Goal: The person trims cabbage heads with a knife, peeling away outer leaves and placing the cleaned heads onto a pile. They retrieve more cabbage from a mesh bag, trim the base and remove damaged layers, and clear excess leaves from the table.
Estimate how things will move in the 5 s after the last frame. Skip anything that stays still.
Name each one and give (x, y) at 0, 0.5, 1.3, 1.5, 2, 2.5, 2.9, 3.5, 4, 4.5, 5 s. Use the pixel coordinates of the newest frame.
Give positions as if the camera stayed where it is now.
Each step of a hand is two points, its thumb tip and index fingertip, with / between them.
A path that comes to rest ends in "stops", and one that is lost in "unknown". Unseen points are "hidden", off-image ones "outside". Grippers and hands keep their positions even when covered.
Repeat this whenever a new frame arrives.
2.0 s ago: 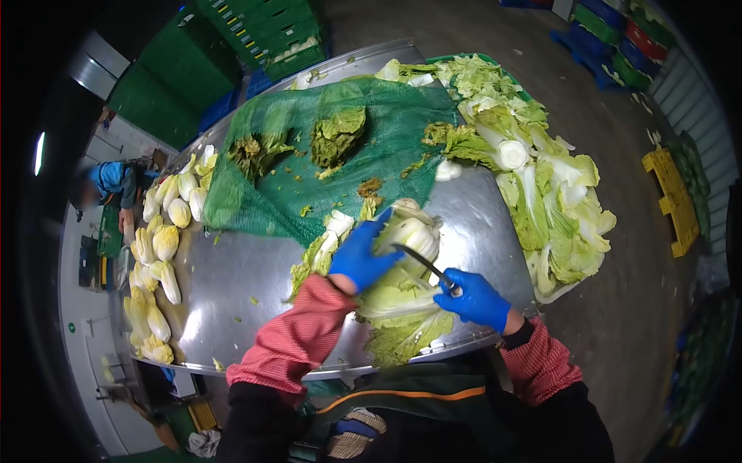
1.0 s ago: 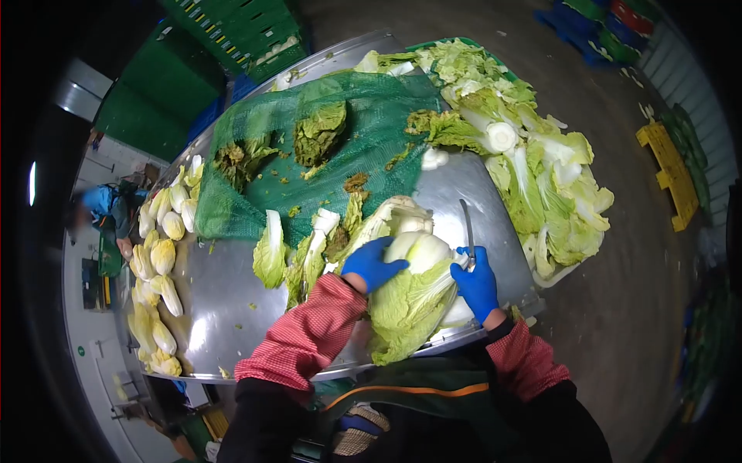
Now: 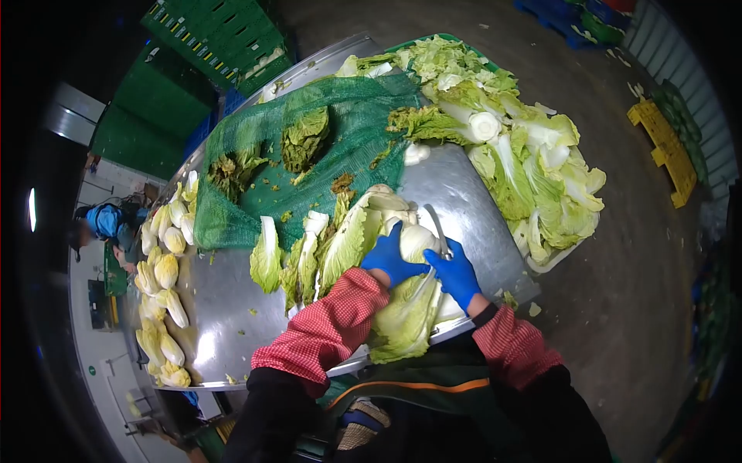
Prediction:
curved knife: (438, 231) (401, 240) (326, 255) (358, 239) (338, 248) (374, 216) (344, 189) (390, 200) (361, 211) (422, 190) (332, 276)
napa cabbage head: (412, 272) (375, 248) (353, 260) (342, 265) (363, 274) (366, 279) (369, 243) (372, 269) (368, 252) (374, 263) (295, 274)
left hand: (430, 272)/(397, 227) (339, 253)/(329, 223) (289, 261)/(308, 231) (282, 269)/(296, 234) (333, 269)/(312, 244) (295, 270)/(319, 244) (297, 230)/(325, 207) (311, 257)/(335, 240) (308, 240)/(340, 222) (325, 255)/(353, 239) (243, 284)/(255, 260)
right hand: (428, 256)/(441, 244) (378, 268)/(396, 209) (328, 288)/(327, 250) (354, 278)/(362, 251) (349, 290)/(356, 252) (389, 249)/(386, 224) (339, 236)/(347, 216) (401, 240)/(399, 216) (363, 256)/(373, 219) (414, 218)/(415, 204) (345, 305)/(342, 291)

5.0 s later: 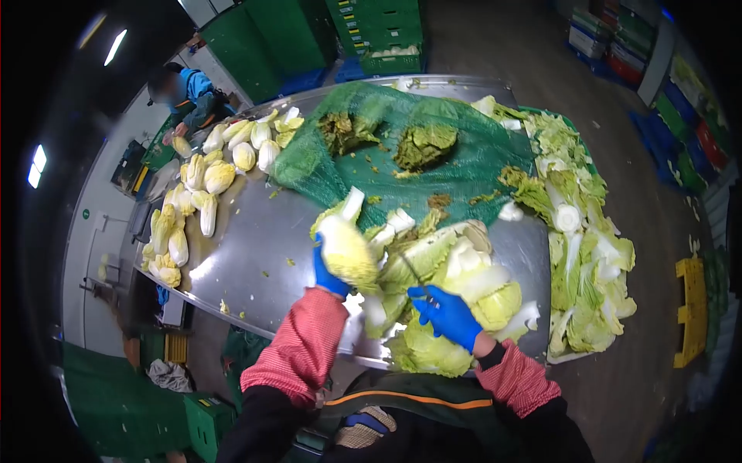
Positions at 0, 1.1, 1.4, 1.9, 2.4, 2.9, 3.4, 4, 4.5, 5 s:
curved knife: (414, 275) (446, 142) (442, 155) (430, 187) (441, 259) (429, 255) (428, 251) (446, 257) (443, 245) (466, 278)
napa cabbage head: (347, 252) (217, 216) stops
napa cabbage head: (425, 145) (426, 146) (430, 149) (399, 184) (396, 265) (393, 255) (392, 263) (408, 284) (408, 289) (417, 286)
bunch of outer cabbage leaves: (454, 289) (454, 289) (454, 289) (508, 240) (495, 242) stops
left hand: (316, 235)/(341, 222) (399, 128)/(397, 138) (420, 127)/(414, 132) (373, 182)/(381, 178) (368, 297)/(373, 244) (365, 286)/(370, 240) (364, 294)/(367, 250) (414, 284)/(402, 237) (407, 280)/(408, 254) (435, 290)/(411, 243)
right hand: (414, 305)/(412, 293) (451, 153)/(459, 154) (441, 135)/(452, 146) (425, 198)/(429, 207) (443, 281)/(443, 282) (431, 272)/(434, 268) (435, 267)/(435, 264) (434, 270)/(446, 267) (425, 263)/(445, 258) (464, 308)/(468, 299)

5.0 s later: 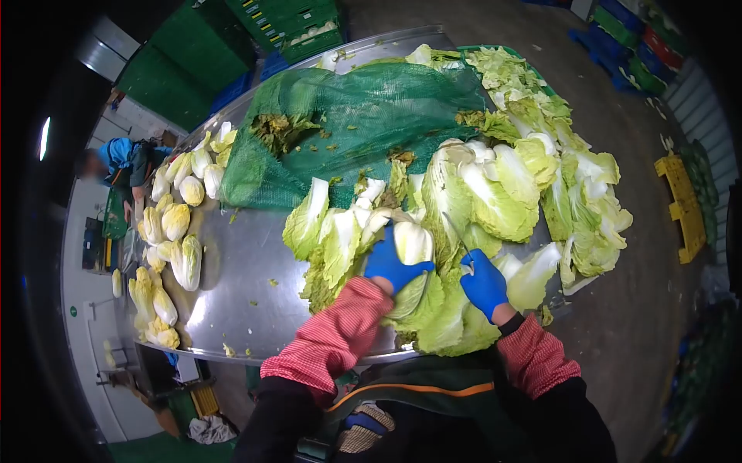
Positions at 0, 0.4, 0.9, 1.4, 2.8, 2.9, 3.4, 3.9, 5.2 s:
curved knife: (459, 241) (444, 233) (422, 223) (380, 236) (394, 225) (405, 215) (371, 220) (381, 256) (350, 253)
napa cabbage head: (410, 266) (397, 274) (361, 281) (371, 284) (361, 281) (355, 274) (359, 279) (367, 286) (338, 293)
left hand: (430, 265)/(389, 222) (387, 257)/(380, 231) (314, 254)/(353, 237) (366, 278)/(357, 246) (323, 253)/(348, 238) (302, 252)/(337, 232) (310, 239)/(357, 217) (347, 270)/(345, 244) (281, 259)/(331, 234)
right hand: (467, 273)/(467, 262) (404, 268)/(419, 234) (424, 247)/(431, 215) (398, 271)/(397, 246) (399, 258)/(402, 240) (413, 257)/(417, 239) (368, 268)/(374, 241) (387, 276)/(387, 244) (348, 286)/(355, 260)

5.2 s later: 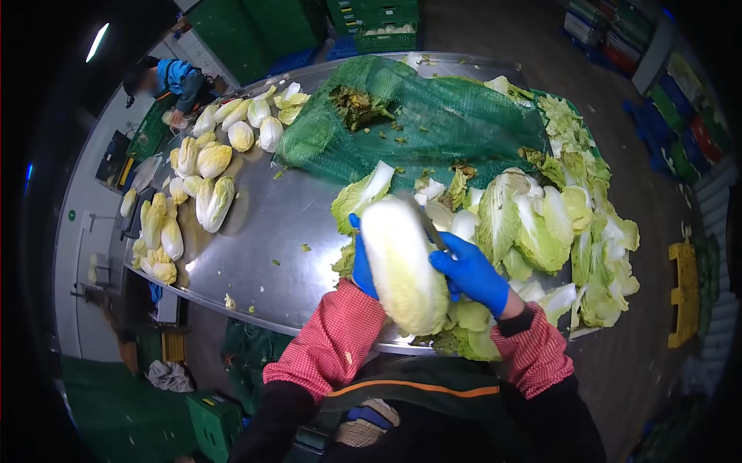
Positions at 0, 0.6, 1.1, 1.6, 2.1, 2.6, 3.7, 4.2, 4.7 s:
curved knife: (431, 231) (381, 233) (398, 257) (410, 275) hidden hidden hidden (396, 216) (390, 170)
napa cabbage head: (403, 266) (376, 279) (316, 271) (225, 211) stops
napa cabbage head: hidden hidden hidden hidden hidden hidden (353, 199) (349, 228) (372, 245)
green mesh bag: (408, 125) (408, 125) (408, 125) (408, 125) (408, 125) (403, 127) (407, 162) (391, 159) (391, 159)
bunch of outer cabbage leaves: (461, 289) (461, 289) (403, 261) (433, 249) (476, 248) (474, 246) (472, 267) (485, 255) (485, 255)
left hand: (358, 218)/(412, 211) (347, 250)/(374, 242) (276, 243)/(310, 235) (261, 194)/(276, 200) (263, 160)/(273, 160) (274, 124)/(277, 122) (222, 216)/(226, 216) (315, 181)/(317, 176) (346, 238)/(333, 214)
right hand: (427, 259)/(427, 241) (392, 271)/(391, 243) (398, 267)/(418, 231) (423, 299)/(428, 263) (459, 286)/(468, 250) (458, 286)/(465, 250) (470, 282)/(474, 272) (401, 237)/(416, 247) (384, 187)/(387, 198)

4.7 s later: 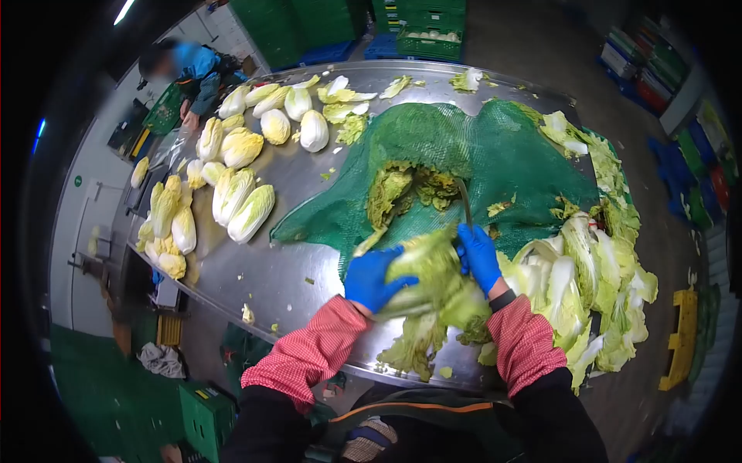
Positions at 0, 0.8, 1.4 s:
curved knife: (466, 208) (462, 313) (512, 306)
napa cabbage head: (420, 275) (396, 332) (439, 323)
left hand: (415, 281)/(400, 250) (410, 319)/(365, 285) (462, 346)/(425, 290)
right hand: (459, 227)/(457, 238) (458, 334)/(456, 333) (517, 326)/(514, 312)

